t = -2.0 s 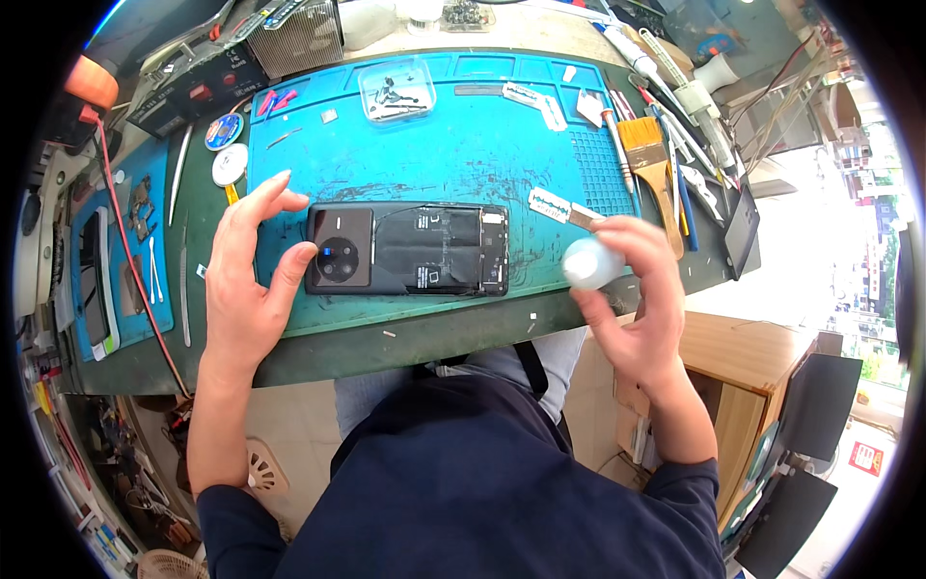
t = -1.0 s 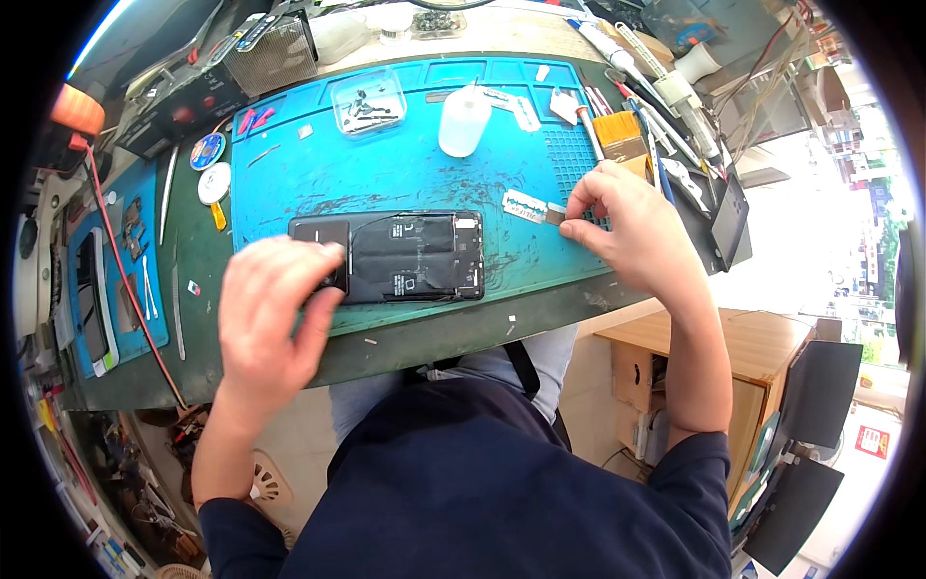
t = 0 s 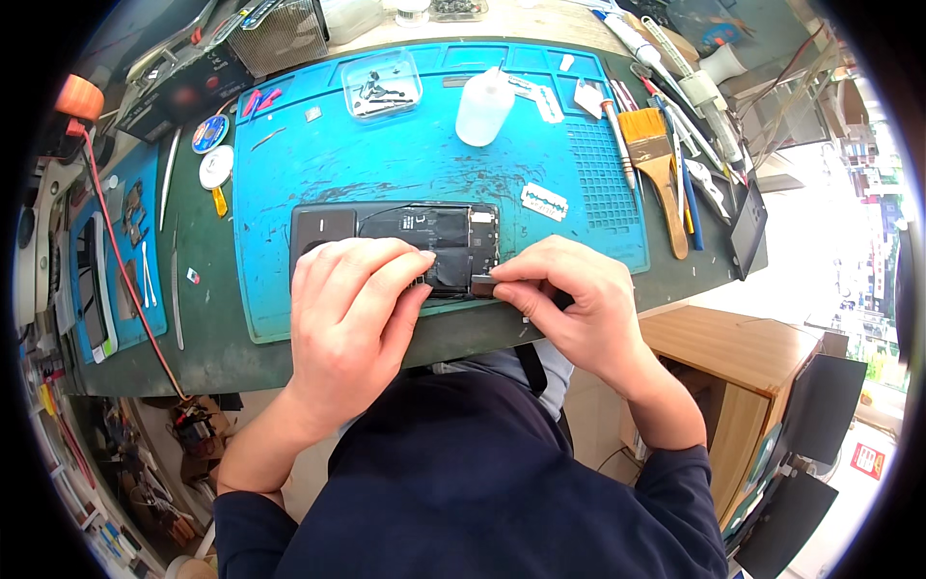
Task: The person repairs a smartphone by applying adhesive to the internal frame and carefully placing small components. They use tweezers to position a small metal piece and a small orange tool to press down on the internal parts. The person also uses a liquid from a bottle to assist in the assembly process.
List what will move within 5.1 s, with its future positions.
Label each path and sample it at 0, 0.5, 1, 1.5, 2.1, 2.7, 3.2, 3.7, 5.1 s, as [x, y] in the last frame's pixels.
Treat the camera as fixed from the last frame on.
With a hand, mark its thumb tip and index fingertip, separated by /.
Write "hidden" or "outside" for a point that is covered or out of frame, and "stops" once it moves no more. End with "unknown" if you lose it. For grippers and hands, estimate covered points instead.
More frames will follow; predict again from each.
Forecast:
small flat metal scraper blade: [483, 287] [481, 287] [479, 288] [481, 289] [481, 288] [479, 288] [477, 291] [471, 298] [516, 230]
left hand: [409, 286]/[418, 261] [418, 301]/[426, 261] [426, 301]/[426, 261] stops
right hand: [502, 291]/[503, 276] [500, 292]/[501, 276] [502, 293]/[500, 279] [504, 296]/[503, 282] [505, 294]/[501, 282] [498, 294]/[504, 283] [497, 297]/[503, 286] [495, 303]/[497, 292] [540, 244]/[532, 229]

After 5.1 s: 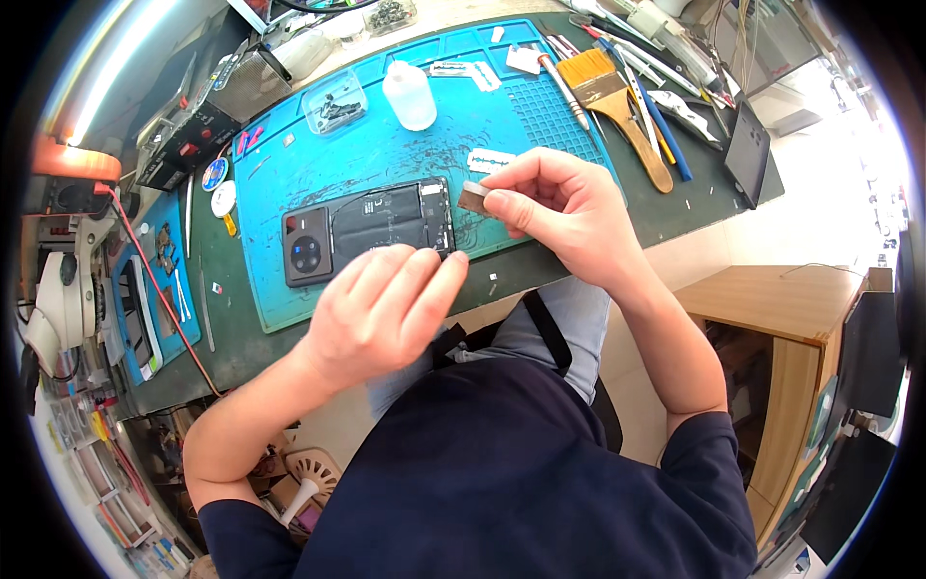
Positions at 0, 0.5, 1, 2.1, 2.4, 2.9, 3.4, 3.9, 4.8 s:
small flat metal scraper blade: [473, 197] [475, 200] [469, 216] [439, 254] [439, 254] [436, 260] [475, 218] [491, 201] [519, 172]
left hand: [430, 284]/[454, 253] [309, 86]/[301, 65] [323, 99]/[325, 78] [396, 308]/[391, 277] [394, 301]/[390, 276] [414, 292]/[399, 247] [342, 216]/[336, 182] [328, 91]/[325, 76] [347, 296]/[356, 279]
right hand: [490, 203]/[485, 192] [491, 206]/[486, 196] [486, 223]/[479, 207] [461, 259]/[451, 245] [462, 260]/[450, 244] [456, 263]/[447, 251] [487, 224]/[485, 206] [502, 209]/[503, 192] [539, 177]/[539, 165]

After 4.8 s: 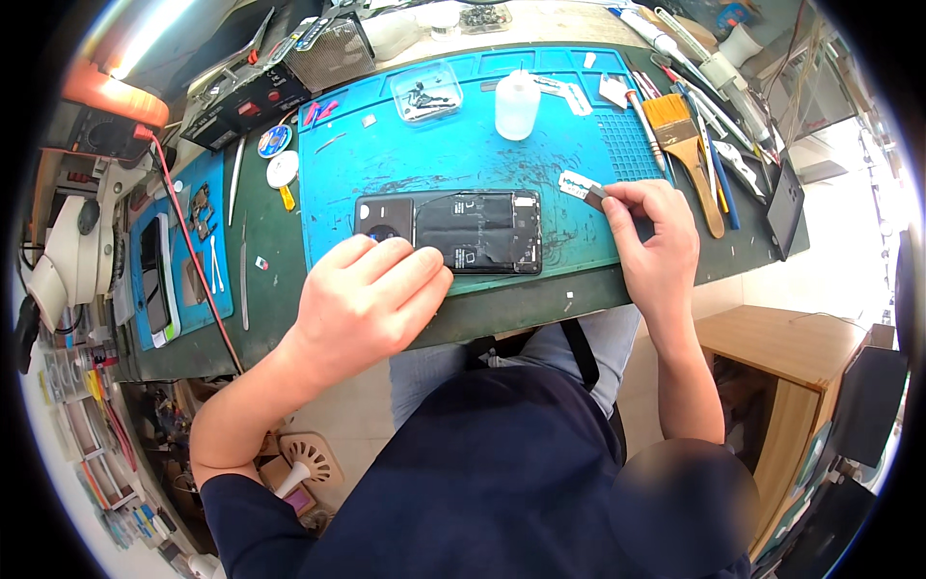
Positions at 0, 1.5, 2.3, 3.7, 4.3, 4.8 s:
translucent plastic squeeze bottle: [517, 106] [527, 213] [523, 250] [511, 100] stops
small flat metal scraper blade: [596, 197] hidden hidden [534, 244] [472, 267] [467, 265]
left hand: [416, 292]/[433, 276] [321, 208]/[327, 179] [323, 218]/[331, 184] [407, 263]/[382, 198] [369, 239]/[369, 214] [384, 251]/[384, 224]
right hand: [613, 205]/[616, 194] [552, 226]/[514, 177] [562, 268]/[512, 231] [550, 246]/[553, 232] [491, 269]/[485, 257] [487, 269]/[488, 261]

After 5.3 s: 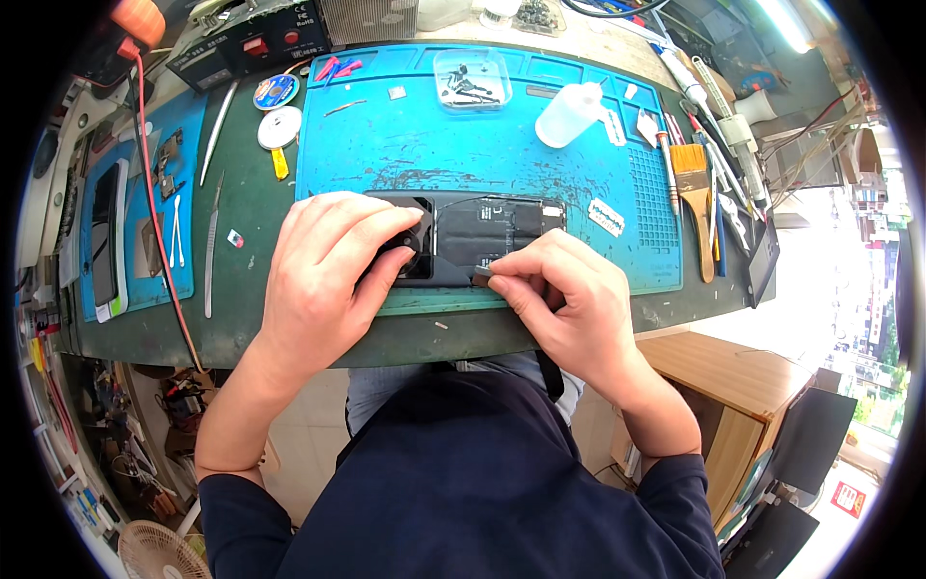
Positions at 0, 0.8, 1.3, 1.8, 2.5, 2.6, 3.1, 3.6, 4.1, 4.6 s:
small flat metal scraper blade: [482, 275] [477, 273] [476, 292] [506, 277] [546, 256] [543, 256] hidden hidden hidden hidden
left hand: [395, 250]/[409, 217] [422, 286]/[416, 218] [442, 299]/[470, 260] [455, 306]/[512, 281] [453, 54]/[462, 39] [449, 58]/[457, 44] [308, 164]/[315, 126] [300, 168]/[295, 114] [304, 175]/[307, 117] [316, 185]/[329, 129]
right hand: [501, 280]/[501, 269] [500, 280]/[507, 274] [503, 299]/[501, 289] [514, 304]/[516, 295] [554, 266]/[565, 259] [551, 266]/[564, 257] [521, 244]/[527, 232] [462, 228]/[467, 218] [473, 188]/[487, 184] [473, 105]/[478, 102]

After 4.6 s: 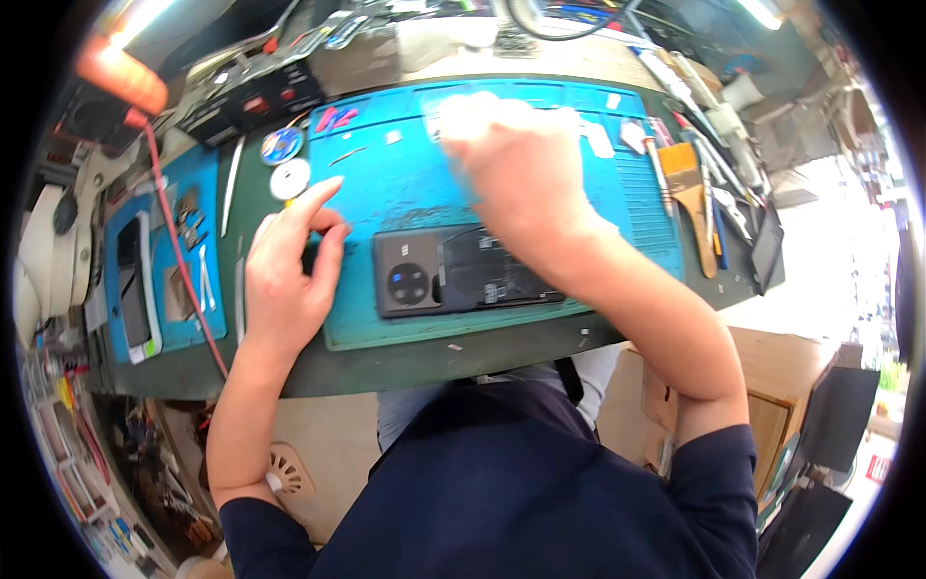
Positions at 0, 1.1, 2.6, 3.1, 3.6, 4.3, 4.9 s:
metal tweezers: hidden [695, 171] [513, 336] [508, 332] [515, 328] [559, 169] [522, 318]
left hand: [328, 232]/[332, 181] [307, 231]/[323, 194] [394, 301]/[395, 251] [391, 302]/[396, 245] [391, 296]/[392, 242] [454, 135]/[459, 113] [434, 118]/[446, 106]
right hand: [459, 141]/[463, 138] [696, 200]/[700, 195] [479, 334]/[474, 296] [478, 326]/[470, 288] [481, 323]/[473, 287] [481, 144]/[481, 129] [488, 308]/[478, 275]

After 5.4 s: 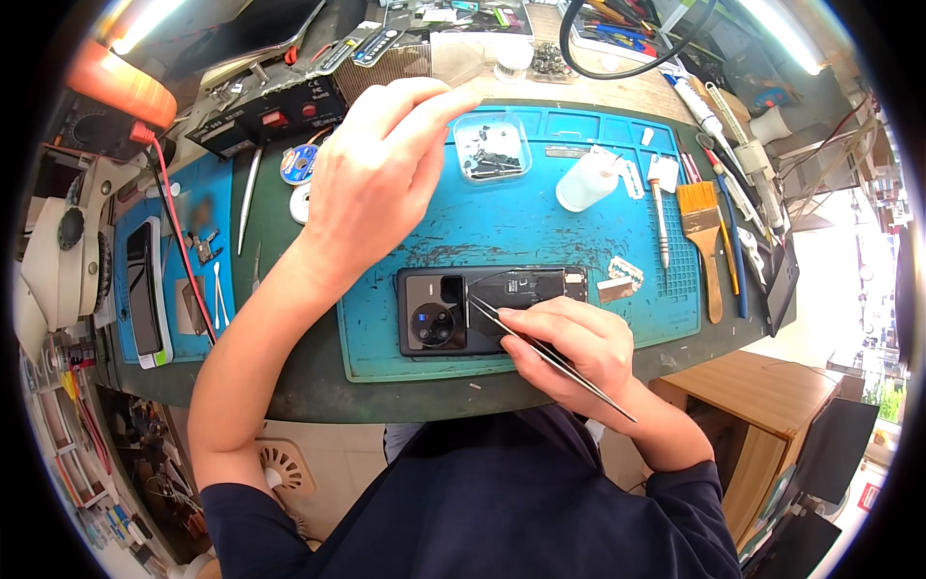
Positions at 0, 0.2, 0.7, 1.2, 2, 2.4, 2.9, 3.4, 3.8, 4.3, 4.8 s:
black smartphone with open back: [491, 308] [491, 308] [491, 308] [491, 308] [502, 316] [438, 390] [422, 381] [417, 270] [476, 291] [475, 295] [490, 289]
metal tweezers: [551, 359] [550, 357] [563, 341] [613, 288] [656, 281] stops
left hand: [434, 130]/[466, 99] [427, 129]/[459, 94] [447, 170]/[467, 145] [493, 187]/[488, 197] [433, 367]/[452, 287] [346, 444]/[367, 471] [290, 375]/[309, 393] [353, 304]/[356, 249] [417, 296]/[420, 258] [442, 258]/[441, 247] [471, 333]/[486, 248]
right hand: [511, 339]/[506, 313] [509, 335]/[505, 311] [518, 325]/[515, 301] [553, 268]/[554, 235] [678, 281]/[679, 239] outside/[525, 479] [810, 492]/[778, 310] [651, 304]/[658, 264] [649, 298]/[667, 260] [660, 271]/[675, 239] [673, 268]/[678, 261]

